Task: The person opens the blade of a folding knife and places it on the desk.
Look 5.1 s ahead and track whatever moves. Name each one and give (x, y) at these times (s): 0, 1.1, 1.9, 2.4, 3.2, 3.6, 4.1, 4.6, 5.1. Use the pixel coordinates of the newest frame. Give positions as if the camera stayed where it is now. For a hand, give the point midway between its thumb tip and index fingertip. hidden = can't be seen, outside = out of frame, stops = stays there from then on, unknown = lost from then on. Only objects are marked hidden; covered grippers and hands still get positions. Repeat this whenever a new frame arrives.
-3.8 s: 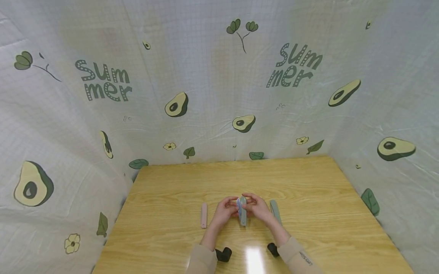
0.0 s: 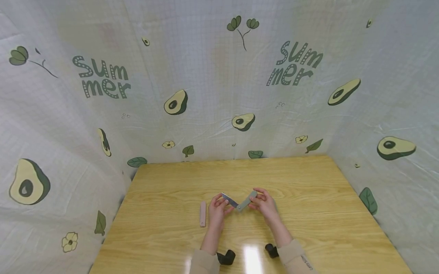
gray-green folding knife: (240, 207) (240, 203) (240, 200) (239, 199) stops
right hand: (254, 195) (258, 196) (259, 197) (260, 197) (261, 197) (259, 197) (256, 200) stops

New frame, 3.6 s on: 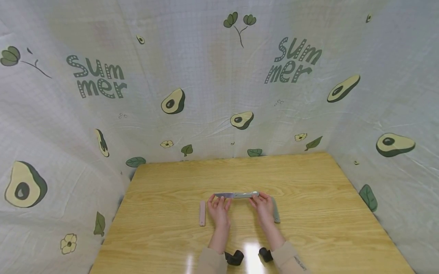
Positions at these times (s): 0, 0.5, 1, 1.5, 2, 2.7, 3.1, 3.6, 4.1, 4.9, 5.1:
gray-green folding knife: (276, 211) (276, 211) (276, 211) (276, 211) (276, 211) (276, 211) (276, 211) (274, 210) (271, 210) (250, 213) (247, 215)
left hand: (219, 198) (219, 200) (220, 203) (219, 203) (230, 200) (268, 207) (271, 207) (273, 208) (271, 205) (250, 209) (247, 210)
right hand: (258, 196) (256, 199) (255, 203) (256, 202) (272, 197) (288, 203) (285, 204) (283, 204) (276, 204) (252, 205) (250, 206)

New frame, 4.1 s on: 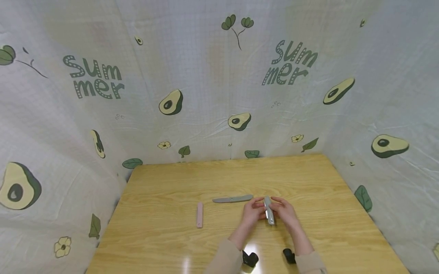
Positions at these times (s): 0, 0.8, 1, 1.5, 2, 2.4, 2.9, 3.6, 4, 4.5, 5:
gray-green folding knife: (269, 211) (248, 214) (245, 216) stops
left hand: (268, 206) (247, 210) (244, 211) (244, 212) (241, 211) (240, 210) (241, 209) (238, 207) (237, 206) (234, 205) (231, 204)
right hand: (273, 205) (250, 207) (247, 207) (246, 208) (246, 207) (247, 206) (248, 204) (250, 203) (251, 203) stops

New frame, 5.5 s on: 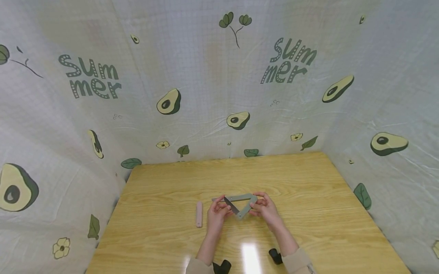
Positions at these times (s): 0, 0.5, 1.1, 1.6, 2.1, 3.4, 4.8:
gray-green folding knife: (241, 214) (241, 213) (240, 212) (240, 210) (239, 209) (240, 208) (238, 203)
left hand: (227, 204) (226, 204) (224, 204) (223, 205) (222, 207) stops

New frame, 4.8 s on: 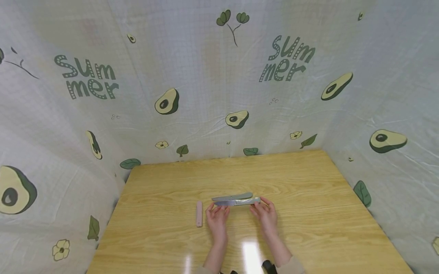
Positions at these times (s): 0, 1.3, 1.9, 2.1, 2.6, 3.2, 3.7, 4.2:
gray-green folding knife: (237, 202) (236, 215) stops
left hand: (219, 208) (217, 225) (210, 222) (200, 217) (188, 214) (191, 213) (193, 214) (195, 214)
right hand: (260, 203) (257, 219) (252, 215) (241, 215) (211, 213) (204, 212) stops

